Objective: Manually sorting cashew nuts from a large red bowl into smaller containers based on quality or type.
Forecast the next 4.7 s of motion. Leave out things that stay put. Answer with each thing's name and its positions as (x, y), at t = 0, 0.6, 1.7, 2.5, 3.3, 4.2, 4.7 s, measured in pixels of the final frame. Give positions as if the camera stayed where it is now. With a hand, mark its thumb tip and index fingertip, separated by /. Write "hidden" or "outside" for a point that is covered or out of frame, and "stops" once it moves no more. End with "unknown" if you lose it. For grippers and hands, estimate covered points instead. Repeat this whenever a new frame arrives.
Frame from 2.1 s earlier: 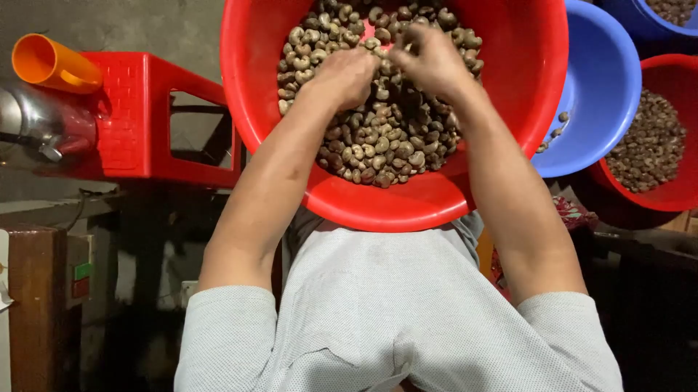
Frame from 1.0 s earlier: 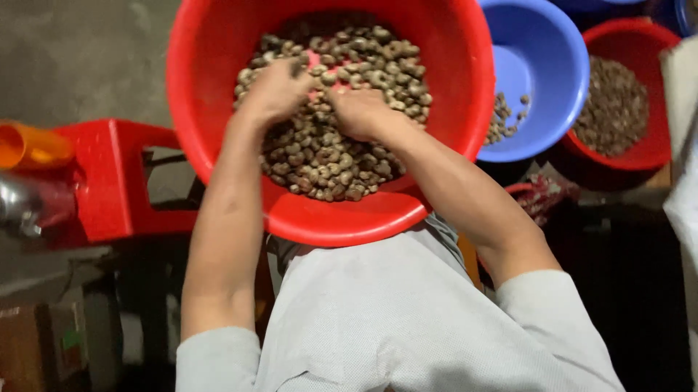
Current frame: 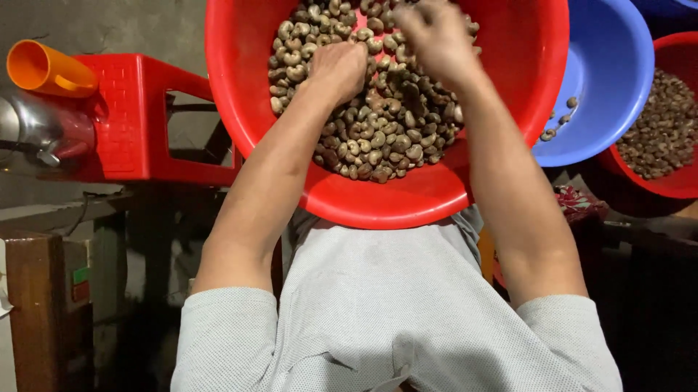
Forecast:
left hand: (338, 62)/(348, 77) outside/(353, 11) (361, 56)/(375, 39) (360, 35)/(363, 24) (352, 70)/(358, 69) (327, 50)/(311, 43) (319, 63)/(319, 62)
right hand: (398, 16)/(395, 18) (379, 51)/(376, 49) unknown

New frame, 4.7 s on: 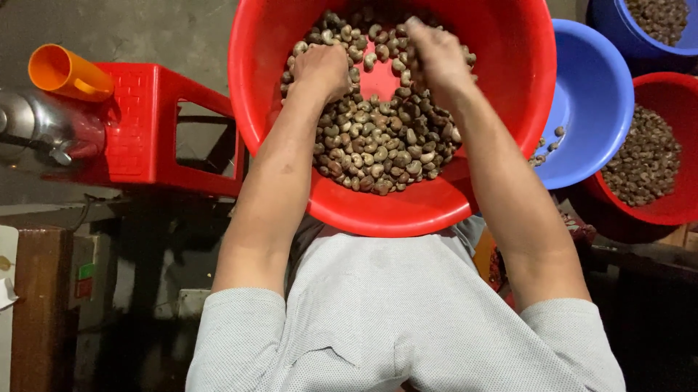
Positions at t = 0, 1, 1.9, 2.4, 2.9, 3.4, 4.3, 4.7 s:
left hand: (329, 79)/(329, 78) (356, 76)/(356, 80) (374, 28)/(372, 48) (365, 100)/(366, 105) (380, 51)/(378, 56) (360, 32)/(361, 36) (369, 77)/(353, 74) (343, 92)/(342, 91)
right hand: (411, 24)/(409, 49) (427, 29)/(417, 34) (410, 79)/(418, 87) (398, 84)/(411, 87) (434, 14)/(430, 38) (394, 95)/(410, 94) (369, 94)/(375, 92) (364, 101)/(372, 100)

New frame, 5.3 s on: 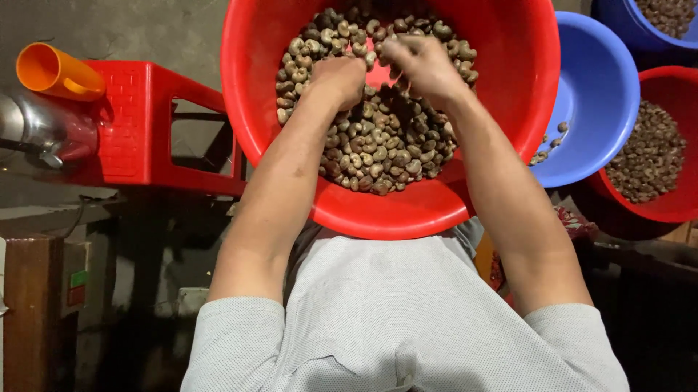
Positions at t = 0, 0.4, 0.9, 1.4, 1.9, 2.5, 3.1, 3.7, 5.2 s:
handful of cashew nuts: hidden hidden hidden hidden hidden (403, 40) (636, 30) hidden hidden
left hand: (351, 71)/(355, 92) (365, 79)/(357, 84) (372, 7)/(367, 12) outside outside/(363, 2) (424, 40)/(433, 14) (417, 52)/(419, 45) (415, 91)/(412, 89) (371, 93)/(381, 91)
right hand: (388, 45)/(390, 56) (385, 84)/(399, 73) (387, 88)/(391, 79) (373, 94)/(385, 95) (376, 85)/(381, 86) (432, 5)/(384, 19) (689, 2)/(650, 1) (648, 47)/(645, 59) (419, 90)/(411, 83)

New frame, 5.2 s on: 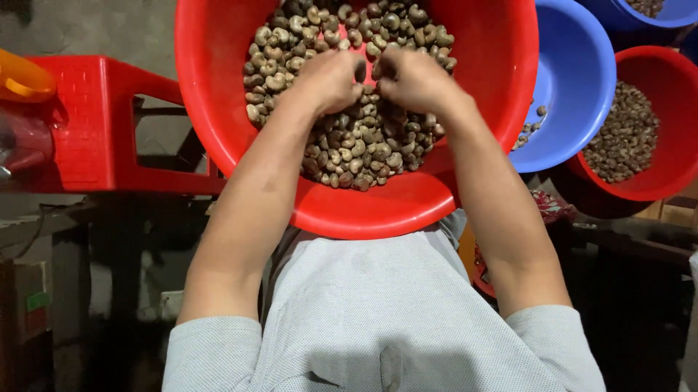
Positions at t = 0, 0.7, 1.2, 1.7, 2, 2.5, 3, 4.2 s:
left hand: (344, 90)/(355, 87) (363, 86)/(361, 84) (360, 48)/(362, 65) (360, 101)/(362, 92) (372, 78)/(359, 78) outside/(338, 13) (337, 94)/(332, 98) (346, 68)/(336, 76)
right hand: (394, 86)/(386, 78) (380, 67)/(387, 59) (390, 45)/(391, 42) (387, 67)/(393, 64) (386, 89)/(394, 82) (397, 40)/(394, 38) (379, 52)/(385, 51) (369, 52)/(376, 50)

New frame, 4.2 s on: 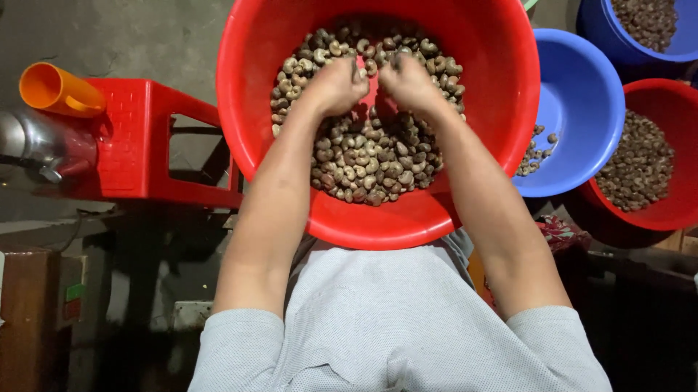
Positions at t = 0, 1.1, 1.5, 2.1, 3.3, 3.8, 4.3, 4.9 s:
handful of cashew nuts: hidden (473, 50) (590, 69) hidden hidden hidden hidden hidden
left hand: (364, 87)/(355, 94) (399, 116)/(407, 101) (405, 153)/(405, 135) (392, 127)/(397, 123) (399, 150)/(402, 150) (390, 122)/(397, 116) (396, 118)/(400, 111) (383, 129)/(387, 135)
right hand: (386, 74)/(391, 72) (492, 11)/(485, 18) (631, 47)/(608, 52) (508, 59)/(510, 49) (436, 102)/(440, 91) (432, 123)/(441, 105) (455, 80)/(445, 87) (436, 122)/(442, 117)

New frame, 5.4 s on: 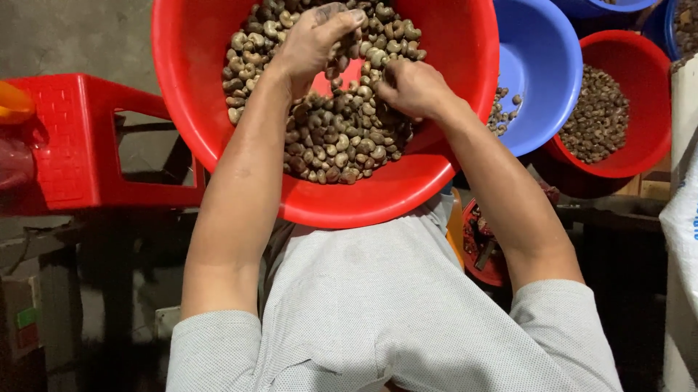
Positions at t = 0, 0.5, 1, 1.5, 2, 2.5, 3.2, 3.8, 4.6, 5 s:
handful of cashew nuts: hidden (409, 56) (406, 53) (404, 51) (401, 49) hidden hidden hidden hidden (380, 54)
left hand: (357, 20)/(356, 35) (331, 97)/(321, 103) (335, 105)/(325, 110) (356, 60)/(341, 73) (331, 75)/(343, 71) (323, 93)/(338, 92) (324, 92)/(325, 96) (335, 89)/(333, 89) (324, 87)/(331, 95) (329, 111)/(328, 106)
right hand: (386, 85)/(395, 91) (404, 12)/(395, 44) (370, 98)/(377, 81) (355, 64)/(365, 70) outside/(396, 29) (364, 76)/(362, 61) (363, 89)/(370, 86) (362, 59)/(361, 64) (353, 74)/(355, 68) (370, 25)/(363, 34)

